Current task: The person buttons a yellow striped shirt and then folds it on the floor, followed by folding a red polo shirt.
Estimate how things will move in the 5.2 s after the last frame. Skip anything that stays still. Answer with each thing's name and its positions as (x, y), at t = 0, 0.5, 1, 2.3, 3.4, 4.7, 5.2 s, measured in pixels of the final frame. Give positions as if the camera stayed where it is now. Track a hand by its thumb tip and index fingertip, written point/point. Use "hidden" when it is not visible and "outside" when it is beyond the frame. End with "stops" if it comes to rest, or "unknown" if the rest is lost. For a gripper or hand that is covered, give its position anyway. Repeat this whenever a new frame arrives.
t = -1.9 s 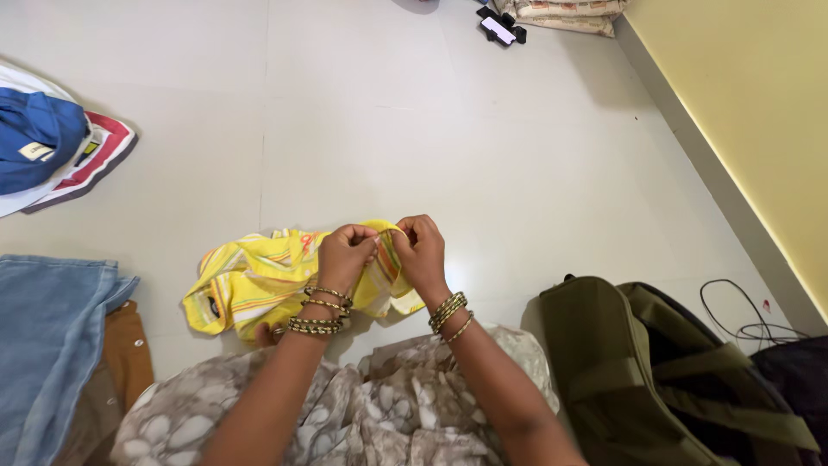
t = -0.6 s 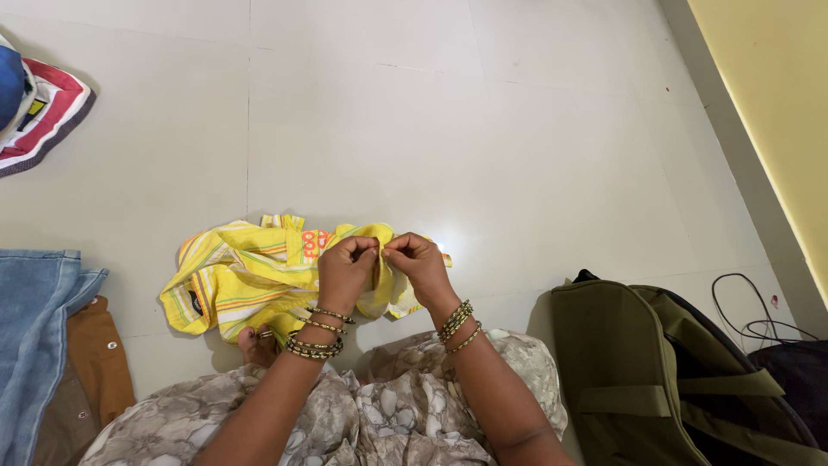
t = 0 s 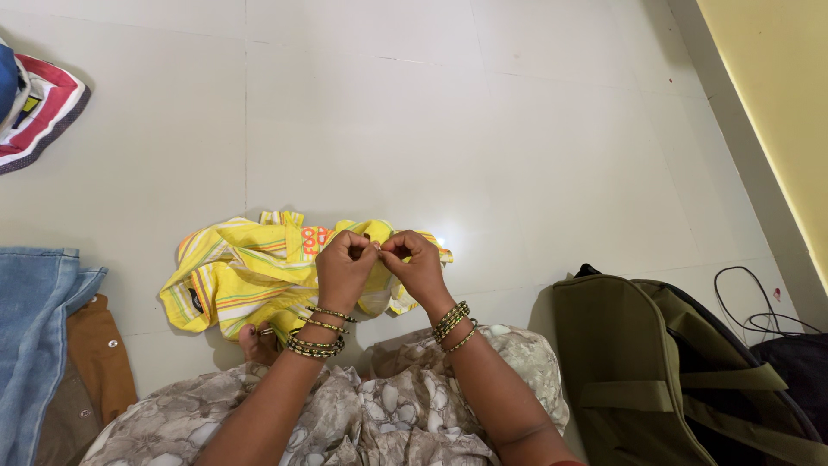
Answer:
yellow striped shirt: (287, 269) (287, 268) (287, 270) (295, 273) (293, 271) (407, 243) (437, 242)
left hand: (375, 244)/(367, 249) (373, 243)/(364, 245) (373, 246)/(360, 249) (231, 296)/(227, 295) (228, 216)/(215, 211) (395, 369)/(324, 327) (225, 229)/(224, 212)
right hand: (380, 251)/(386, 250) (380, 252)/(385, 252) (388, 246)/(385, 252) (428, 243)/(440, 217) (378, 393)/(380, 382) (458, 123)/(433, 90) (592, 117)/(594, 95)

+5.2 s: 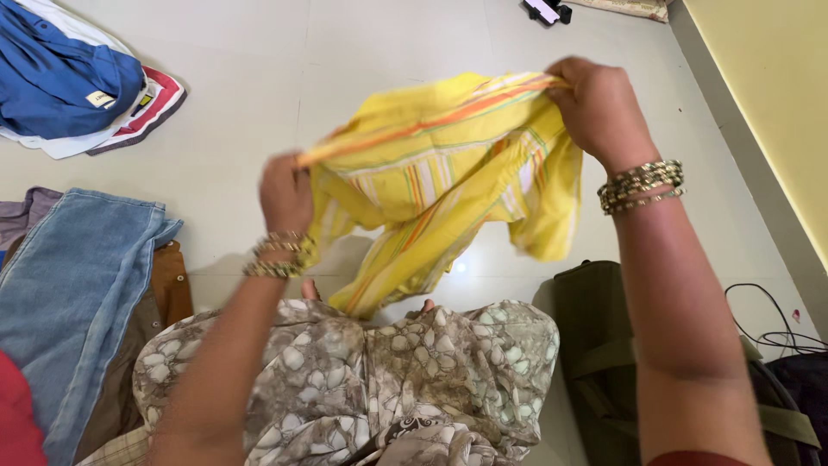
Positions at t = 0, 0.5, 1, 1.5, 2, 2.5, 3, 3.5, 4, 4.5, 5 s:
yellow striped shirt: (446, 181) (431, 148) (583, 232) (382, 219) (371, 220) (364, 219) (369, 213) (368, 207) (379, 212) (376, 218) (376, 221)
left hand: (304, 167)/(304, 156) (355, 26)/(353, 12) (530, 210)/(535, 188) (291, 238)/(279, 221) (318, 242)/(314, 227) (348, 252)/(327, 221) (316, 251)/(278, 224) (340, 296)/(339, 281) (318, 301)/(318, 299) (329, 297)/(322, 293) (320, 259)/(305, 253)
right hand: (551, 90)/(551, 75) (642, 81)/(641, 73) (693, 87)/(688, 83) (382, 142)/(390, 109) (452, 258)/(456, 235) (418, 246)/(436, 224) (428, 233)/(447, 211) (483, 268)/(498, 260) (495, 268)/(502, 275) (458, 281)/(459, 271) (454, 270)/(468, 250)

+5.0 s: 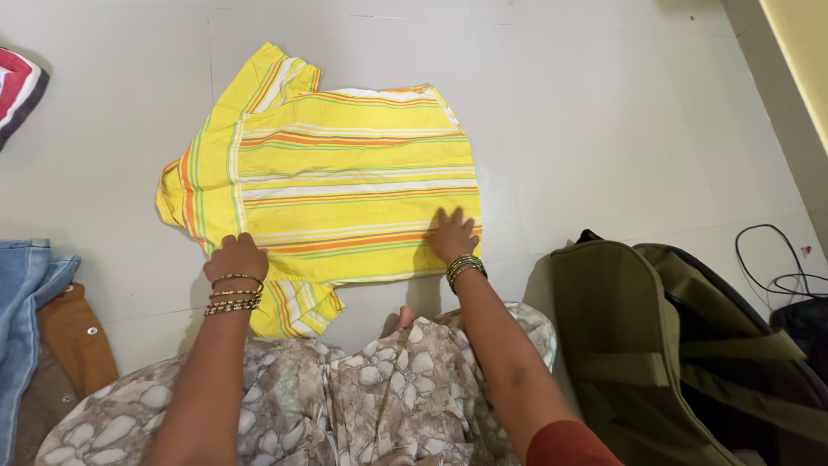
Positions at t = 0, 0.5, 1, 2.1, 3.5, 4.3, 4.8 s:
left hand: (265, 249)/(247, 243) (343, 242)/(326, 209) (381, 218)/(385, 187) (363, 250)/(343, 220) (245, 269)/(222, 245) (302, 293)/(297, 285) (286, 308)/(286, 305)
right hand: (425, 235)/(440, 209) (372, 238)/(376, 207) (383, 217)/(384, 190) (432, 236)/(457, 214) (434, 247)/(454, 217) (465, 242)/(482, 243) (488, 252)/(491, 256)

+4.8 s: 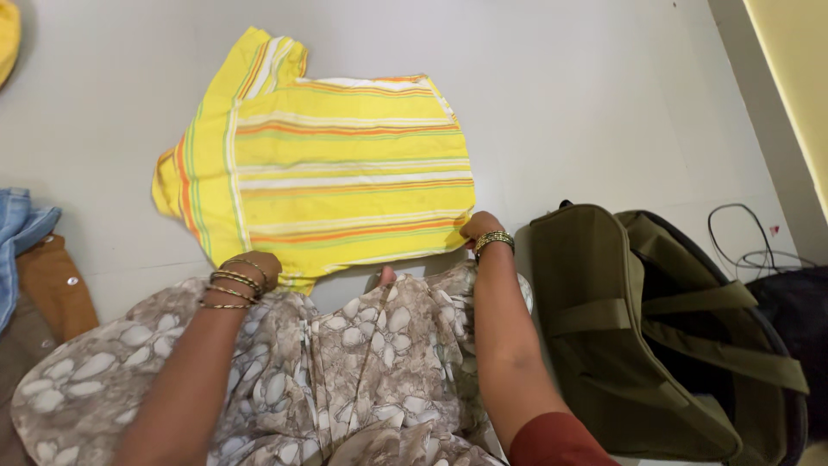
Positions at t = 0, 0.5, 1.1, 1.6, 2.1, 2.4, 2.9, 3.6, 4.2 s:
yellow striped shirt: (323, 172) (327, 148) (319, 145) (314, 136) (323, 144) (322, 144) (320, 150) stops
left hand: (265, 278)/(266, 276) (256, 179)/(255, 179) (297, 131)/(291, 113) (344, 185)/(339, 169) (347, 193)/(344, 173) (352, 187)/(352, 177) (371, 190)/(359, 163) (352, 202)/(338, 173) (263, 216)/(251, 180)
right hand: (462, 231)/(465, 235) (463, 171)/(464, 170) (456, 156)/(462, 148) (451, 161)/(455, 154) (431, 154)/(435, 157) (433, 152)/(434, 140) (416, 166)/(433, 150) (406, 166)/(426, 145) (362, 207)/(376, 177)

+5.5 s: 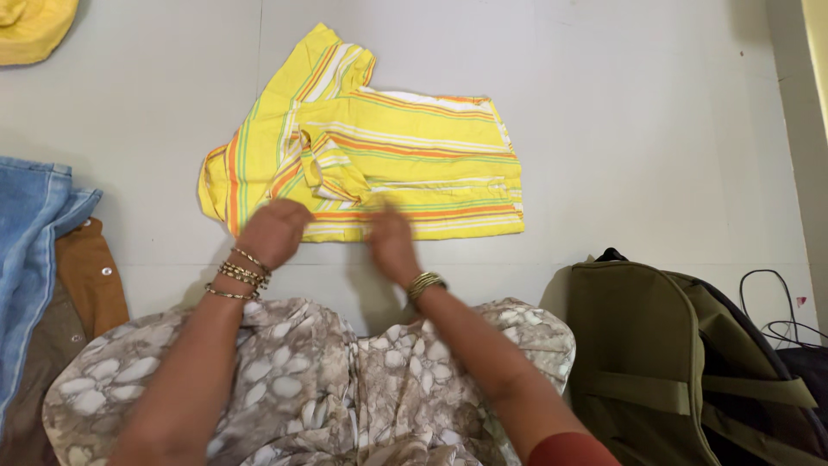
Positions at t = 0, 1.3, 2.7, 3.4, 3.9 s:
yellow striped shirt: (362, 158) (362, 158) (359, 177) stops
left hand: (300, 222)/(306, 216) (287, 252)/(285, 226) (307, 219)/(305, 212) stops
right hand: (370, 235)/(365, 214) (434, 228)/(456, 197) (371, 198)/(377, 193) (366, 197)/(366, 195) (352, 181)/(347, 173)

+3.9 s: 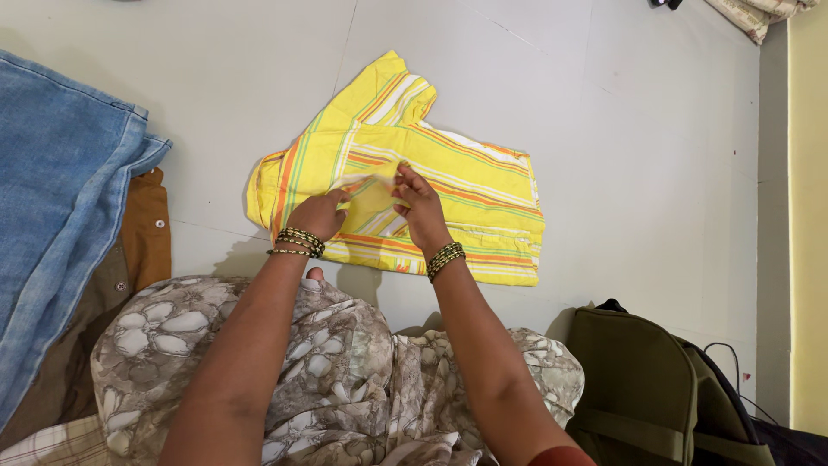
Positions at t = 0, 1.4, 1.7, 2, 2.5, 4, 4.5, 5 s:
yellow striped shirt: (395, 188) (396, 191) (393, 190) (394, 188) (394, 186) (398, 186) (395, 186) (391, 170)
left hand: (346, 214)/(345, 199) (334, 170)/(343, 201) (352, 194)/(340, 204) (364, 211)/(335, 191) (342, 211)/(344, 200) (363, 230)/(364, 218) (373, 225)/(372, 205) (432, 195)/(434, 170)
right hand: (401, 187)/(398, 178) (357, 235)/(358, 234) (409, 226)/(413, 217) (402, 234)/(414, 217) (400, 227)/(412, 214) (381, 234)/(377, 224) (409, 227)/(411, 200) (440, 195)/(447, 174)

